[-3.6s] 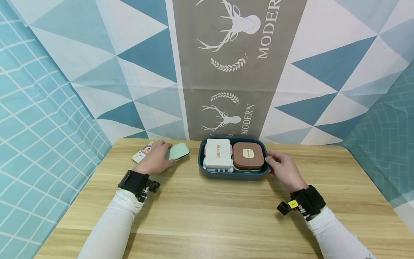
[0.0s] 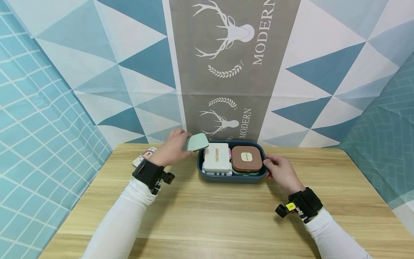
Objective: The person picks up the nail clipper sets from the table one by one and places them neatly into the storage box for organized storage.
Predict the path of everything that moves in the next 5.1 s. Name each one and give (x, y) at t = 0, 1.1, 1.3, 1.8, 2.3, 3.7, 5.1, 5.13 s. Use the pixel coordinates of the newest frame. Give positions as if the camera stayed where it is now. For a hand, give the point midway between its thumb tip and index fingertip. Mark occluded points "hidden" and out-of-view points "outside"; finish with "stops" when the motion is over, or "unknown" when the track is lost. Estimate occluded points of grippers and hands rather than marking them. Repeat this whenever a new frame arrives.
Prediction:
mint green nail clipper case: (195, 142) (208, 140) (212, 140) (218, 140) (225, 140) (247, 142) (250, 148) (250, 148)
left hand: (188, 144) (201, 141) (204, 141) (211, 141) (218, 141) (241, 143) (245, 149) (245, 149)

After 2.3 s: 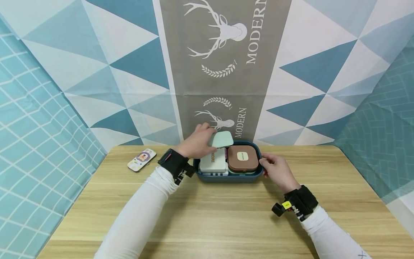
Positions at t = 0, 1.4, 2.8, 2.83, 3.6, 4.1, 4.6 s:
mint green nail clipper case: (220, 140) (243, 142) (245, 148) stops
left hand: (214, 141) (237, 142) (240, 148) stops

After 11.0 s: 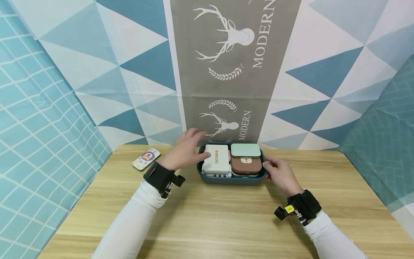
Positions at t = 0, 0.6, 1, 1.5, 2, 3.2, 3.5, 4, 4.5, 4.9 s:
left hand: (204, 144) (190, 143) (178, 142) (164, 144) (152, 148) (144, 157) (144, 159) (143, 160) stops

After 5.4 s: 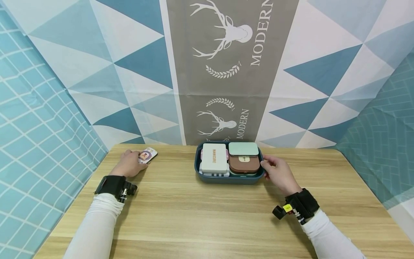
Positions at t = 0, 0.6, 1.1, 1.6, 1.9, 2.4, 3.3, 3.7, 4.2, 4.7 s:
cartoon-printed nail clipper case: (146, 156) (145, 156) (145, 155) (145, 153) (145, 152) (146, 150) (150, 146) (153, 145) (160, 144) (167, 143)
left hand: (138, 161) (139, 161) (137, 160) (137, 158) (138, 157) (138, 154) (142, 150) (146, 148) (153, 148) (159, 145)

